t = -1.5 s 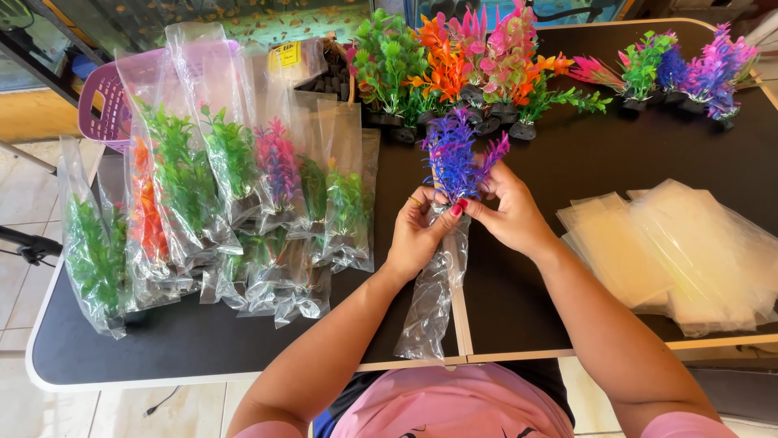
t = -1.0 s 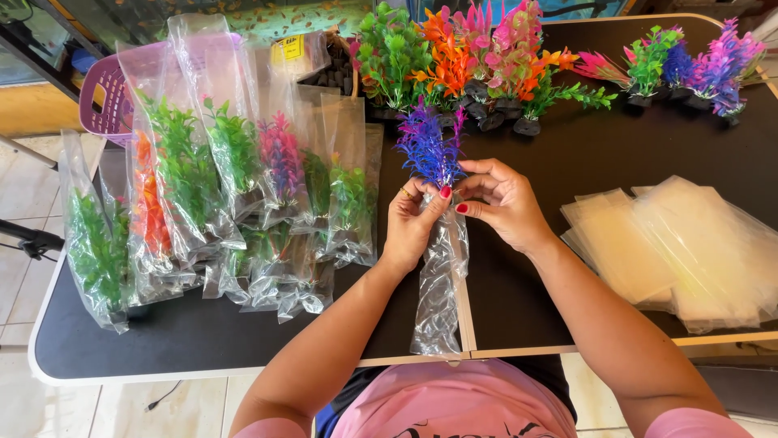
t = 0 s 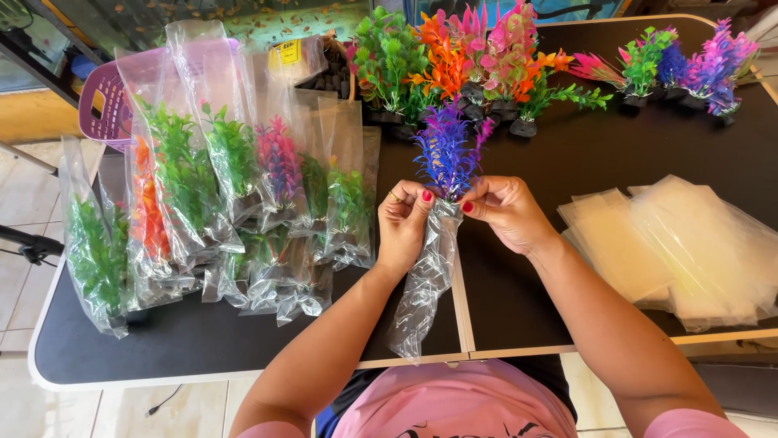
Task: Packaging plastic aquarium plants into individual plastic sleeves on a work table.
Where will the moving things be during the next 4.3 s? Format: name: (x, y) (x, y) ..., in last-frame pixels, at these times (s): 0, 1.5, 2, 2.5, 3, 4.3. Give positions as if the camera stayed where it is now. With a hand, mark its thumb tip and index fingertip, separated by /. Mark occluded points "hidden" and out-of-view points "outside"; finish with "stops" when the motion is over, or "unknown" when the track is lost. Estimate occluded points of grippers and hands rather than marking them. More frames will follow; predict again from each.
clear plastic sleeve: (427, 277) (435, 278) (446, 289) (466, 288) (489, 258) (455, 269)
left hand: (430, 190)/(429, 198) (433, 190)/(422, 197) (429, 189)/(420, 194) (446, 196)/(439, 196) (456, 202)/(450, 200) (444, 196)/(426, 178)
right hand: (461, 206)/(462, 201) (461, 191)/(467, 190) (461, 188)/(464, 191) (478, 180)/(481, 184) (483, 178)/(478, 179) (471, 189)/(489, 169)

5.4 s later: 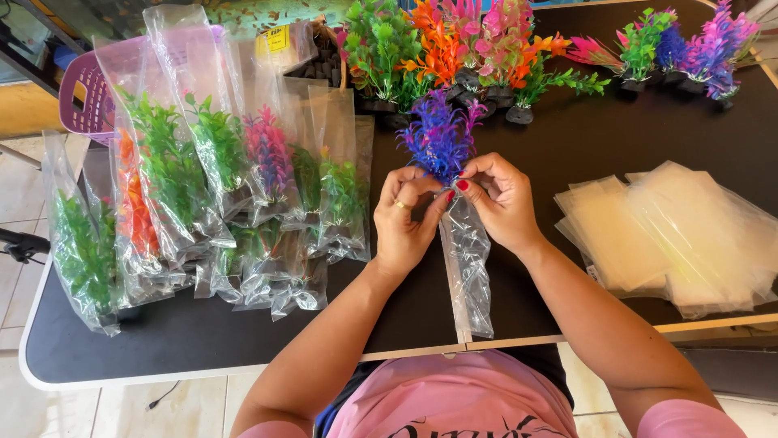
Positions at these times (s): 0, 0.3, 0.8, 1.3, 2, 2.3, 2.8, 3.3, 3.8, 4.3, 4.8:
blue and purple plastic plant: (440, 144) (444, 144) (451, 153) (438, 161) (451, 157) (449, 157) (443, 153) (451, 159) (457, 155) (446, 160) (448, 159)
clear plastic sleeve: (467, 260) (461, 261) (448, 259) (442, 262) (511, 247) (489, 246) (460, 252) (443, 273) (413, 255) (432, 257) (446, 256)
left hand: (449, 193)/(441, 184) (447, 195)/(450, 180) (444, 190)/(443, 193) (416, 177)/(420, 182) (456, 203)/(446, 186) (449, 193)/(439, 192) (435, 185)/(424, 186) (435, 189)/(427, 185) (435, 183)/(435, 169) (424, 177)/(427, 186) (428, 179)/(427, 188)
right hand: (459, 179)/(463, 174) (456, 182)/(459, 183) (453, 190)/(456, 182) (455, 183)/(464, 168) (477, 168)/(492, 157) (472, 168)/(488, 159) (468, 179)/(477, 161) (460, 189)/(465, 175) (463, 190)/(469, 179) (459, 177)/(462, 181) (465, 164)/(465, 175)

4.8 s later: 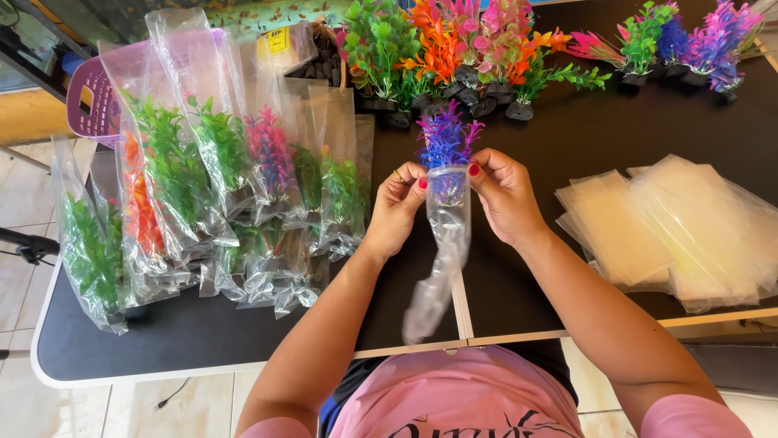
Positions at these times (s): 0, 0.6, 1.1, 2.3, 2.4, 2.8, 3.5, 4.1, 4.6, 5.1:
blue and purple plastic plant: (446, 155) (448, 160) (444, 167) (450, 154) (450, 154) (441, 155) (443, 164) (449, 157) (453, 162) (454, 172)
clear plastic sleeve: (445, 252) (491, 262) (442, 256) (459, 246) (457, 246) (441, 246) (423, 254) (470, 242) (463, 250) (454, 259)
left hand: (427, 175)/(426, 185) (439, 189)/(432, 189) (420, 180)/(420, 182) (437, 180)/(439, 178) (442, 182)/(440, 174) (429, 179)/(424, 181) (424, 172)/(426, 176) (432, 179)/(429, 177) (433, 184)/(429, 182) (437, 188)/(422, 190)
right hand: (464, 160)/(463, 171) (468, 170)/(462, 175) (460, 176)/(459, 187) (475, 162)/(474, 172) (470, 162)/(470, 172) (456, 179)/(458, 176) (466, 168)/(467, 185) (475, 160)/(473, 169) (472, 165)/(467, 173) (473, 173)/(468, 171)

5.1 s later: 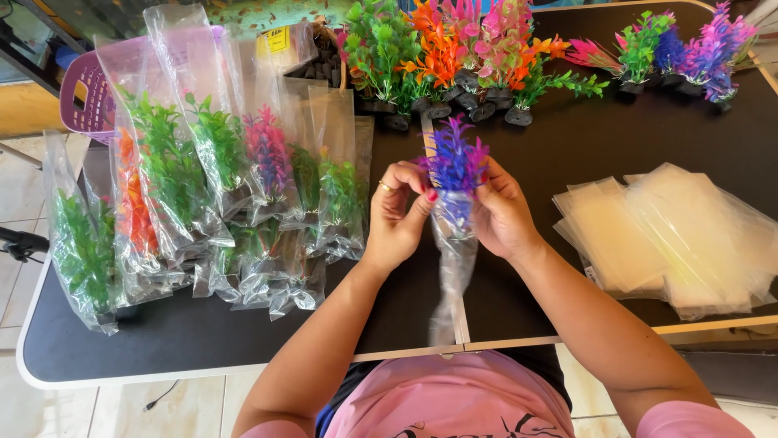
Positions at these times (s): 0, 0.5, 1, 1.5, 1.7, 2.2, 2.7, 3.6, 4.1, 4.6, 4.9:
blue and purple plastic plant: (455, 175) (449, 168) (448, 165) (447, 168) (447, 175) (431, 177) (428, 180) (439, 172) (435, 173) (441, 176) (452, 182)
clear plastic sleeve: (453, 263) (446, 261) (435, 250) (435, 252) (461, 258) (407, 266) (414, 260) (448, 247) (451, 246) (443, 253) (477, 254)
left hand: (438, 191)/(423, 192) (437, 195)/(430, 172) (431, 182)/(434, 174) (437, 186)/(438, 177) (443, 193)/(441, 188) (413, 171)/(414, 180) (409, 168)/(418, 180) (419, 176)/(421, 184) (421, 179)/(423, 186) (431, 179)/(434, 187) (438, 184)/(439, 189)
right hand: (475, 176)/(469, 174) (460, 184)/(468, 181) (461, 177)/(462, 185) (460, 182)/(457, 191) (458, 181)/(457, 186) (448, 198)/(451, 177) (444, 190)/(454, 177) (462, 174)/(469, 171) (454, 183)/(457, 169) (458, 183)/(469, 181) (467, 173)/(476, 172)

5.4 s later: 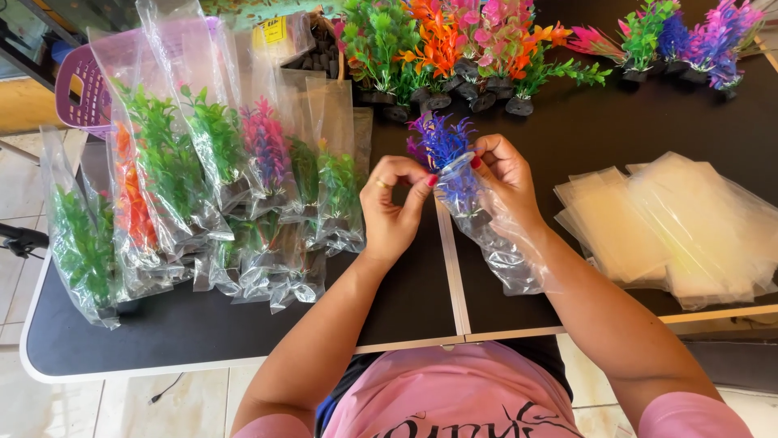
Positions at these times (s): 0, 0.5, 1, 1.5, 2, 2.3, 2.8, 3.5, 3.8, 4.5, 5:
blue and purple plastic plant: (452, 172) (452, 171) (452, 184) (455, 189) (462, 208) (452, 209) (449, 218) (456, 195) (440, 195) (448, 199) (460, 203)
clear plastic sleeve: (490, 226) (488, 224) (489, 239) (474, 256) (487, 259) (465, 260) (447, 267) (469, 246) (433, 246) (464, 244) (489, 255)
left hand: (436, 174)/(428, 176) (442, 180)/(433, 176) (423, 168)/(422, 174) (433, 175)/(429, 177) (437, 180)/(434, 185) (428, 176)/(426, 184) (437, 179)/(433, 188) (428, 168)/(430, 161) (422, 167)/(417, 151) (438, 179)/(427, 166) (439, 191)/(437, 166)
right hand: (470, 156)/(477, 156) (466, 156)/(475, 154) (453, 168)/(464, 167) (464, 175)/(474, 170) (466, 193)/(464, 168) (453, 192)/(455, 166) (453, 204)/(455, 194) (464, 162)/(466, 152) (464, 189)/(468, 163) (453, 171)/(450, 171) (470, 169)/(472, 171)

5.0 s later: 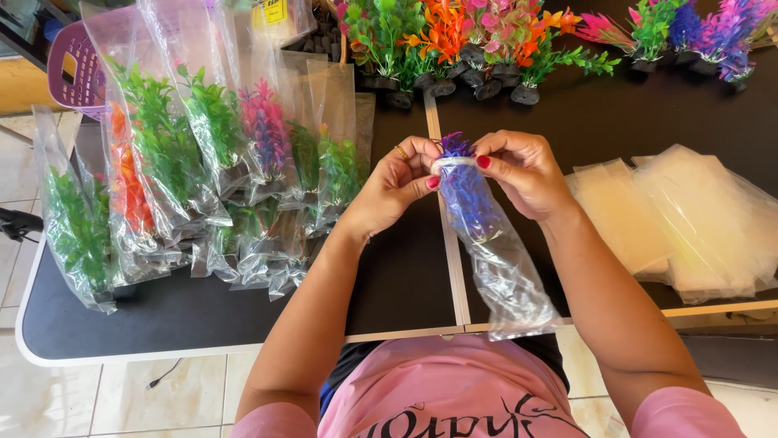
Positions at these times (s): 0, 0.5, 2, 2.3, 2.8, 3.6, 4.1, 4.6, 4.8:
blue and purple plastic plant: (466, 193) (475, 194) (444, 217) (451, 225) (442, 214) (464, 169) (473, 176) stops
clear plastic sleeve: (494, 247) (498, 247) (449, 253) (453, 262) (441, 238) (456, 181) (465, 185) (474, 172) (473, 172)
left hand: (444, 180)/(442, 155) (449, 177)/(444, 159) (441, 170)/(439, 181) (447, 170)/(446, 176) (436, 162)/(424, 147) (458, 215)/(455, 196) (458, 226)/(456, 206) (448, 211)/(447, 197) (455, 216)/(431, 198)
right hand: (477, 159)/(478, 161) (478, 159)/(477, 158) (453, 198)/(452, 158) (454, 192)/(454, 182) (457, 184)/(461, 185) (517, 122)/(523, 125) (520, 124)/(527, 123) (559, 111)/(564, 111) (554, 110)/(560, 112)

